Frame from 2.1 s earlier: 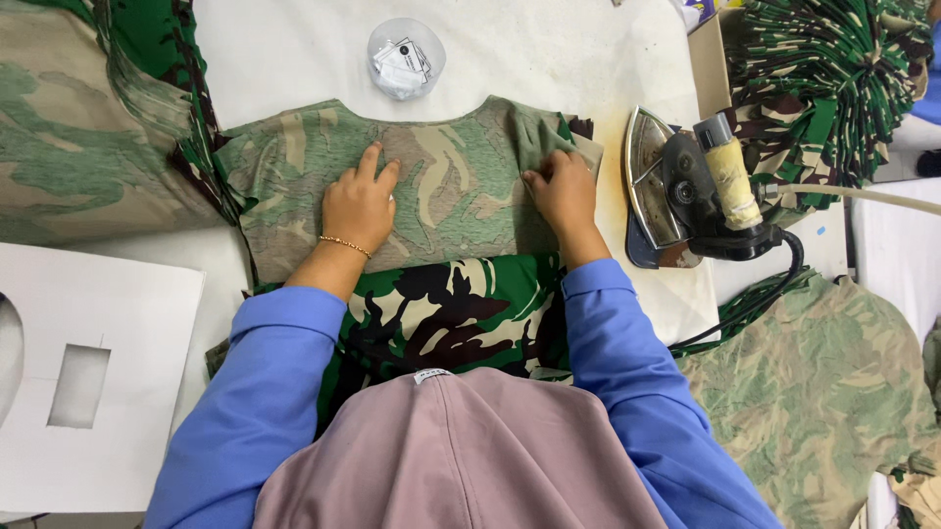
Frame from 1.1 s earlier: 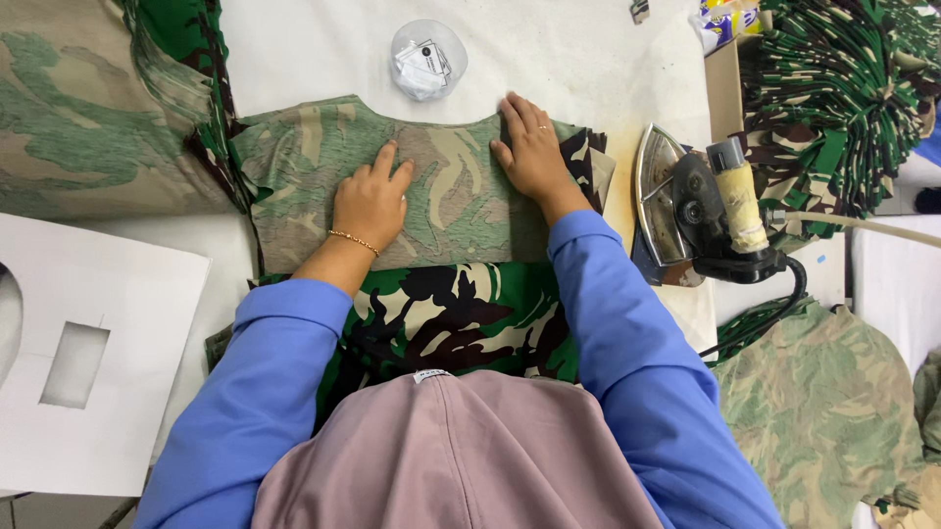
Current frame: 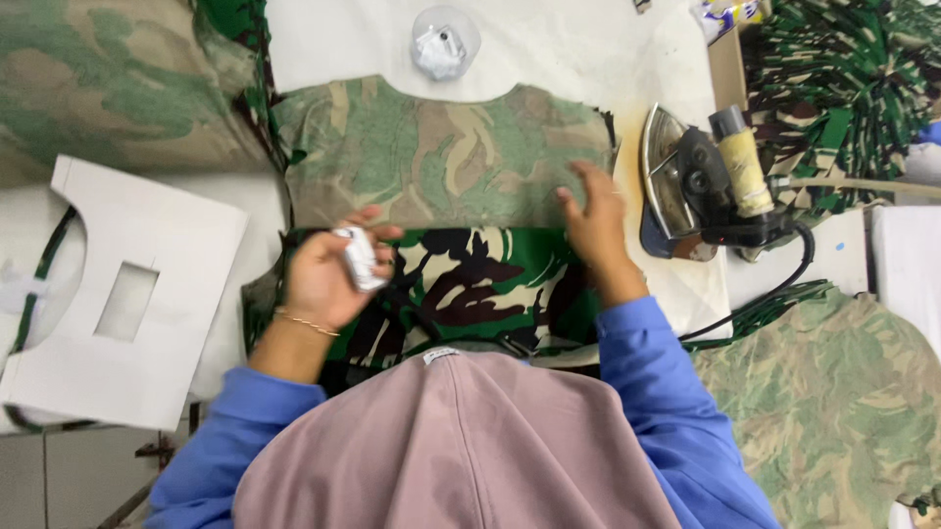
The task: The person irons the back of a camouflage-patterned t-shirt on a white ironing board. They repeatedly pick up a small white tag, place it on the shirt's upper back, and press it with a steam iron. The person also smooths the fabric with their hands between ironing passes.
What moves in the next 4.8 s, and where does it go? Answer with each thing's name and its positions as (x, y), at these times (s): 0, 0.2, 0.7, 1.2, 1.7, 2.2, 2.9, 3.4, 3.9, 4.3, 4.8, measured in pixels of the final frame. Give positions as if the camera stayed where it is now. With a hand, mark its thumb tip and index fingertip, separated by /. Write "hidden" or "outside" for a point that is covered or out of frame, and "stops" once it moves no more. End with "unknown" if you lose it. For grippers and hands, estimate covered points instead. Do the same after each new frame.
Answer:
steam iron: (712, 181) (712, 181) (712, 181) (712, 181) (712, 181) (712, 181) (712, 181) (712, 181) (708, 177) (706, 195) (519, 149)
stack of white tags: (357, 257) (415, 285) (456, 317) (515, 308) (473, 284) (422, 209) (434, 143) (435, 140) (354, 208) (380, 250) (382, 247)
small white size tag: hidden hidden hidden (578, 295) (519, 276) (476, 181) (458, 134) stops
left hand: (350, 242)/(375, 211) (407, 280)/(426, 230) (458, 305)/(468, 242) (542, 282)/(538, 277) (504, 283)/(493, 279) (441, 218)/(436, 205) (445, 152)/(439, 127) (445, 151)/(440, 126) (378, 208)/(385, 201) (382, 244)/(375, 238) (385, 242)/(378, 234)
right hand: (561, 191)/(569, 165) (453, 281)/(450, 248) (463, 308)/(469, 284) (573, 281)/(566, 270) (527, 274)/(527, 264) (489, 177)/(491, 172) (471, 149)/(472, 120) (470, 148)/(472, 120) (687, 114)/(703, 101) (702, 164)/(736, 149) (492, 120)/(522, 99)

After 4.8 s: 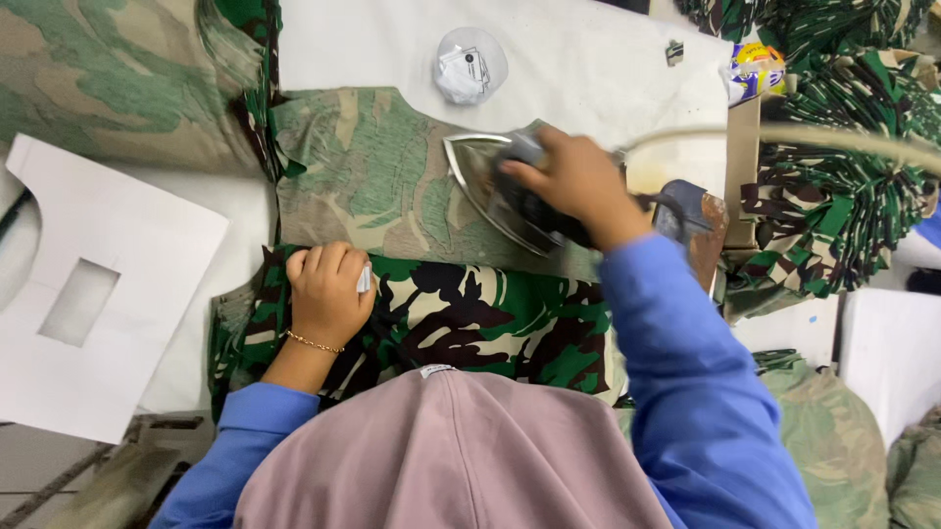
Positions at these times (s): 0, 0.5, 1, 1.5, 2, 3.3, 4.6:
steam iron: (522, 191) (543, 215) (679, 248) (694, 248) stops
stack of white tags: (363, 278) (356, 279) (355, 278) (355, 355) (350, 335) (344, 100) (422, 180)
camouflage t-shirt panel: (441, 316) (441, 316) (441, 316) (427, 322) (433, 322) (438, 192) (442, 192)
left hand: (367, 272)/(360, 264) (359, 270)/(358, 264) (359, 272)/(356, 266) (377, 365)/(366, 334) (368, 329)/(359, 331) (346, 104)/(336, 106) (417, 179)/(424, 161)
right hand: (500, 169)/(534, 149) (526, 186)/(547, 151) (698, 208)/(734, 209) (434, 360)/(447, 358) (434, 384)/(437, 355) (542, 142)/(551, 137) (459, 193)/(455, 138)

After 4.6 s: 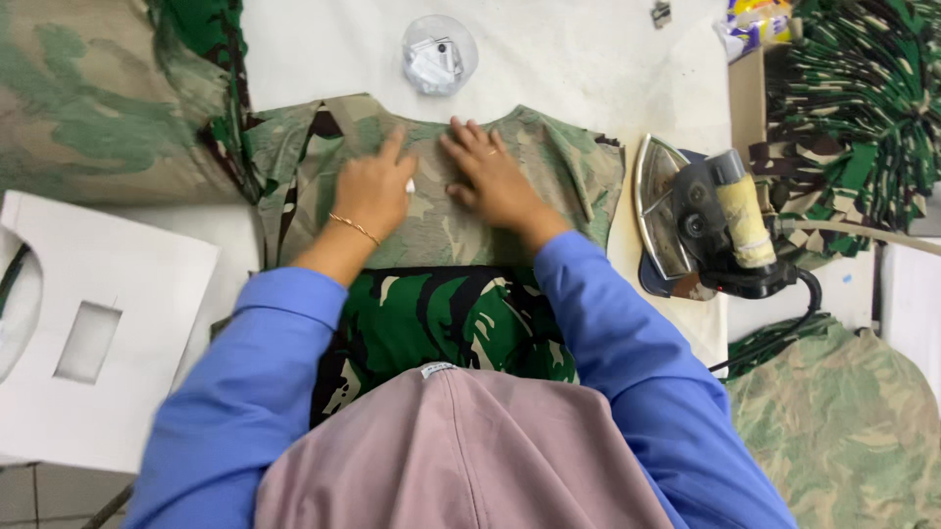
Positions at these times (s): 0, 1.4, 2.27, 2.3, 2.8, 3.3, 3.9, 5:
stack of white tags: (410, 185) (413, 192) (424, 323) (426, 333) (432, 370) (424, 333) (396, 195) (416, 167)
small white size tag: hidden hidden hidden hidden hidden (450, 322) (459, 204) (442, 160)
left hand: (405, 185)/(410, 167) (411, 195)/(418, 158) (427, 313)/(458, 289) (429, 322)/(461, 299) (433, 379)/(468, 325) (428, 294)/(454, 292) (424, 201)/(420, 191) (428, 177)/(427, 150)
right hand: (450, 193)/(438, 138) (466, 250)/(447, 209) (470, 300)/(467, 281) (467, 320)/(464, 298) (441, 379)/(442, 365) (464, 318)/(474, 305) (451, 189)/(452, 181) (447, 177)/(450, 153)

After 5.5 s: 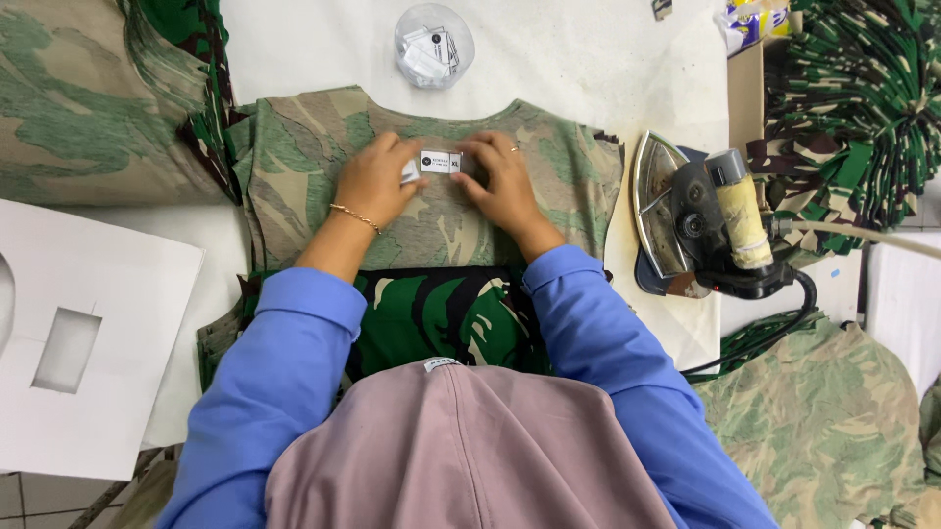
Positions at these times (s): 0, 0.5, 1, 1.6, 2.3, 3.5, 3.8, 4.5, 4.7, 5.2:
steam iron: (704, 222) (693, 215) (655, 225) (457, 163) (680, 219) (707, 233) stops
stack of white tags: (409, 172) (331, 282) (354, 297) (348, 290) (334, 279) (433, 371) (442, 368) (459, 375) (446, 374) (436, 371)
camouflage t-shirt panel: (438, 316) (438, 316) (438, 316) (438, 316) (438, 316) (421, 309) (421, 302) (430, 309) stops
left hand: (424, 186)/(421, 151) (345, 281)/(349, 248) (355, 291)/(357, 273) (352, 286)/(353, 267) (336, 279)/(340, 258) (448, 385)/(435, 367) (455, 375)/(453, 360) (471, 379)/(470, 366) (456, 377)/(450, 367) (433, 373)/(452, 360)
right hand: (451, 174)/(456, 147) (702, 173)/(746, 132) (651, 191)/(695, 164) (420, 130)/(447, 101) (705, 195)/(752, 154) (491, 389)/(489, 382) (479, 369)/(491, 361) (495, 358)/(508, 365) (482, 383)/(490, 372) (498, 375)/(496, 376)

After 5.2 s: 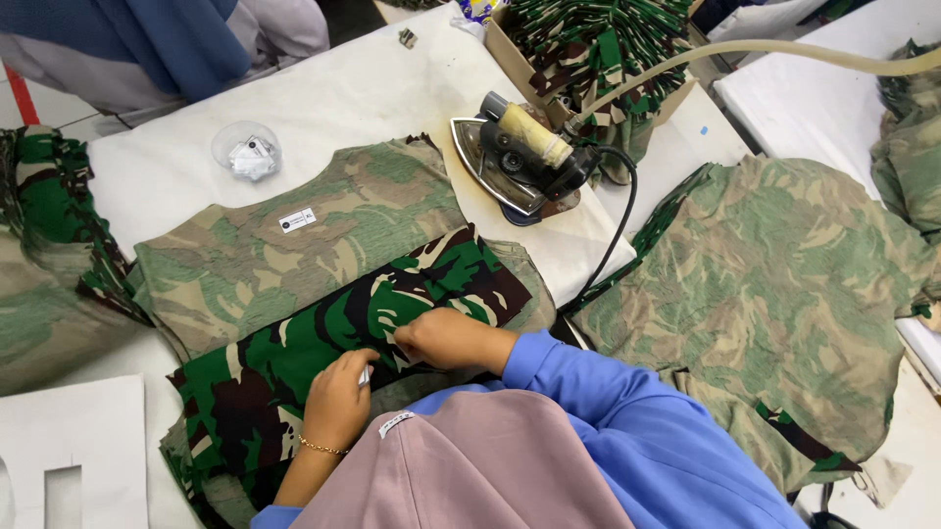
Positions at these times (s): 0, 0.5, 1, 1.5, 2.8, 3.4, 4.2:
stack of white tags: (365, 375) (362, 377) (375, 366) (232, 434) (205, 250) (291, 241) (292, 241)
camouflage t-shirt panel: (353, 334) (354, 332) (350, 329) (349, 341) (291, 250) (299, 248) (308, 245)
left hand: (362, 376)/(376, 360) (362, 375)/(375, 358) (397, 369)/(386, 348) (240, 440)/(246, 419) (199, 234)/(194, 244) (285, 236)/(286, 219) (291, 244)/(285, 214)
right hand: (419, 351)/(416, 352) (417, 348)/(406, 350) (405, 345)/(400, 338) (484, 307)/(467, 297) (345, 175)/(336, 172) (318, 289)/(293, 240) (355, 166)/(351, 166)

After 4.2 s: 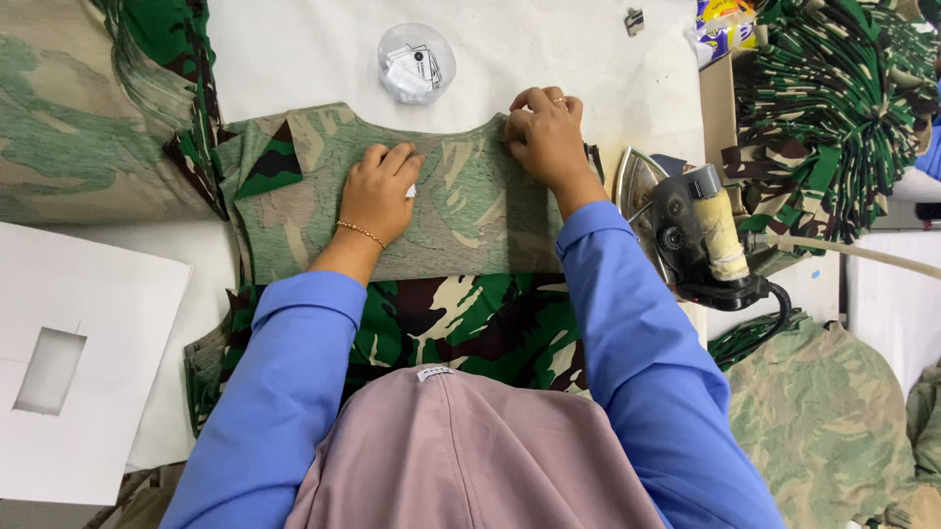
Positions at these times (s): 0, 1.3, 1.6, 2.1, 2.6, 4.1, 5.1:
stack of white tags: (410, 191) (294, 157) (375, 318) (343, 356) (438, 388) (359, 402) (383, 326)
small white size tag: hidden hidden hidden hidden hidden (485, 333) (473, 262)
left hand: (406, 192)/(420, 159) (284, 147)/(290, 128) (382, 305)/(394, 282) (324, 316)/(358, 314) (430, 354)/(448, 339) (389, 390)/(394, 377) (419, 328)/(407, 323)
right hand: (514, 143)/(511, 141) (469, 179)/(480, 128) (473, 287)/(509, 234) (431, 418)/(411, 390) (491, 425)/(489, 404) (501, 340)/(523, 298) (492, 258)/(494, 249)

